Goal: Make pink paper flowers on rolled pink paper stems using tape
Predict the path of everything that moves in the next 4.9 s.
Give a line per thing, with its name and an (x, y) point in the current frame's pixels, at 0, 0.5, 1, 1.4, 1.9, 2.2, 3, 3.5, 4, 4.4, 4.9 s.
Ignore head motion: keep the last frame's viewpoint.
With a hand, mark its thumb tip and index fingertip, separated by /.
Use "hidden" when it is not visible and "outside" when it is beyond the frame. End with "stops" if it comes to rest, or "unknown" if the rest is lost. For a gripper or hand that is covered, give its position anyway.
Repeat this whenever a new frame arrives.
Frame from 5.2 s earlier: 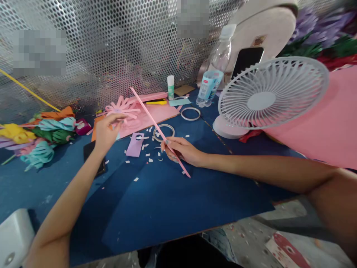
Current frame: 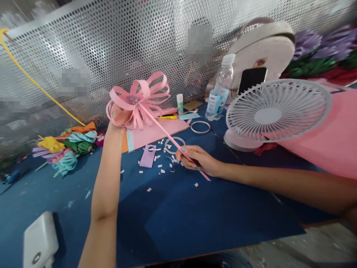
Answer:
rolled pink paper stem: (173, 141) (175, 139) (175, 139) (176, 140) (178, 142) (179, 143) (179, 140) (178, 139) (180, 140) (179, 137) (184, 143)
pink looped paper flower: (139, 100) (143, 100) (144, 106) (147, 102) (148, 105) (148, 106) (161, 119) (162, 122) (165, 121) (166, 116) (173, 112)
left hand: (138, 100)/(136, 103) (140, 102)/(138, 101) (141, 109)/(143, 107) (144, 110)/(143, 112) (144, 109)/(143, 114) (147, 116)/(138, 120) (153, 122)/(148, 126) (155, 122)/(160, 123) (158, 118)/(158, 119) (161, 111)/(161, 114) (131, 111)/(142, 104)
right hand: (182, 149)/(179, 160) (181, 148)/(179, 156) (180, 148)/(178, 154) (181, 146)/(178, 156) (181, 145)/(184, 154) (180, 145)/(187, 154) (181, 143)/(185, 151) (181, 143)/(185, 151) (181, 143)/(185, 151) (181, 140)/(184, 149) (181, 141)/(181, 146)

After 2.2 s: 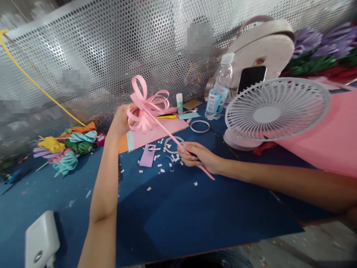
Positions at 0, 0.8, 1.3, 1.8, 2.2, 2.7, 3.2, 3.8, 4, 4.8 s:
pink looped paper flower: (147, 106) (160, 118) (162, 121) (164, 121) (165, 116) (172, 112) (172, 113) (170, 116) (171, 115) (173, 120)
left hand: (146, 116)/(137, 120) (152, 122)/(147, 126) (154, 122)/(159, 122) (157, 118)/(158, 119) (160, 111)/(160, 113) (131, 111)/(141, 103) (159, 123)/(167, 113) (160, 120)/(163, 117) (161, 121)/(168, 115) (164, 137)/(168, 134)
right hand: (179, 145)/(186, 154) (181, 142)/(185, 151) (181, 142)/(184, 150) (180, 142)/(185, 150) (180, 139)/(184, 148) (180, 141)/(181, 145) (179, 144)/(179, 148) stops

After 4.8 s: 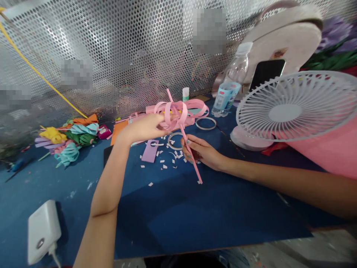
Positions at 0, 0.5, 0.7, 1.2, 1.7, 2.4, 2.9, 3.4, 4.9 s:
rolled pink paper stem: (185, 136) (182, 134) (182, 133) (181, 142) (182, 147) (181, 140) (181, 142) (187, 143) (183, 147)
pink looped paper flower: (180, 115) (178, 119) (178, 118) (174, 123) (174, 125) (177, 118) (176, 121) (176, 118) (168, 118)
left hand: (169, 133)/(173, 129) (154, 95)/(160, 104) (156, 97)/(162, 103) (158, 115)/(169, 108) (159, 112)/(164, 115) (166, 102)/(165, 109) (171, 112)/(172, 113) (159, 110)/(156, 110) (159, 110)/(154, 116)
right hand: (186, 142)/(184, 146) (186, 146)/(183, 150) (186, 146)/(183, 150) (184, 148)/(182, 153) (182, 153)/(182, 158) (183, 150)/(185, 156) (183, 151)/(183, 158) (184, 143)/(184, 148) (182, 149)/(182, 156)

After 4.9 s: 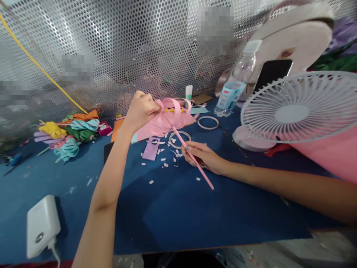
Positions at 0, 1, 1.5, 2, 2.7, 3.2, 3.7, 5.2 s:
rolled pink paper stem: (185, 145) (182, 139) (183, 136) (182, 138) (183, 139) (176, 107) (177, 114) (177, 122)
pink looped paper flower: (171, 115) (171, 113) (174, 110) (173, 112) (177, 109) (182, 96) (180, 108) (174, 122)
right hand: (185, 147)/(184, 154) (186, 149)/(185, 152) (187, 148)/(184, 151) (186, 148)/(184, 151) (182, 153)/(183, 155) (166, 137)/(162, 134) (181, 128)/(181, 127) (191, 119)/(191, 103)

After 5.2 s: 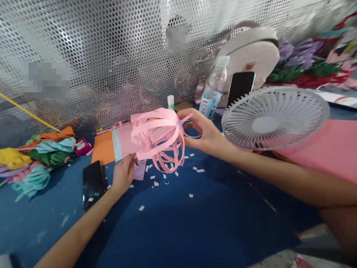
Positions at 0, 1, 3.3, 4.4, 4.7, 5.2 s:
rolled pink paper stem: (163, 138) (164, 139) (154, 147) (147, 135) (142, 144) (129, 144)
pink looped paper flower: (160, 138) (165, 139) (153, 150) (154, 132) (150, 140) (127, 143)
left hand: (133, 161)/(139, 157) (134, 161)/(140, 161) (131, 157)/(135, 156) (124, 155)/(127, 149) (126, 157)/(132, 153) (123, 158)/(119, 148)
right hand: (176, 138)/(175, 121) (181, 134)/(178, 124) (188, 144)/(181, 142) (178, 133)/(182, 133) (170, 136)/(176, 137) (150, 150)/(146, 143)

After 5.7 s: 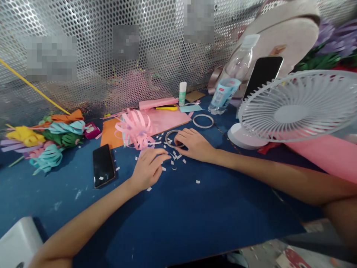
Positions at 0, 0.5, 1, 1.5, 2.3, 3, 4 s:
thin white tape roll: (175, 138) (170, 143) (168, 150) (169, 149) (175, 141) (175, 145) (172, 147)
left hand: (159, 161)/(171, 156) (162, 159)/(164, 137) (160, 155)/(163, 138) (163, 159)/(171, 150) (163, 162)/(172, 142) (163, 163)/(176, 145) (157, 158)/(167, 140)
right hand: (175, 146)/(179, 146) (174, 150)/(176, 150) (174, 162)/(173, 164) (174, 155)/(171, 155) (174, 155)/(172, 158) (176, 157)/(175, 158) (175, 158)/(172, 161)

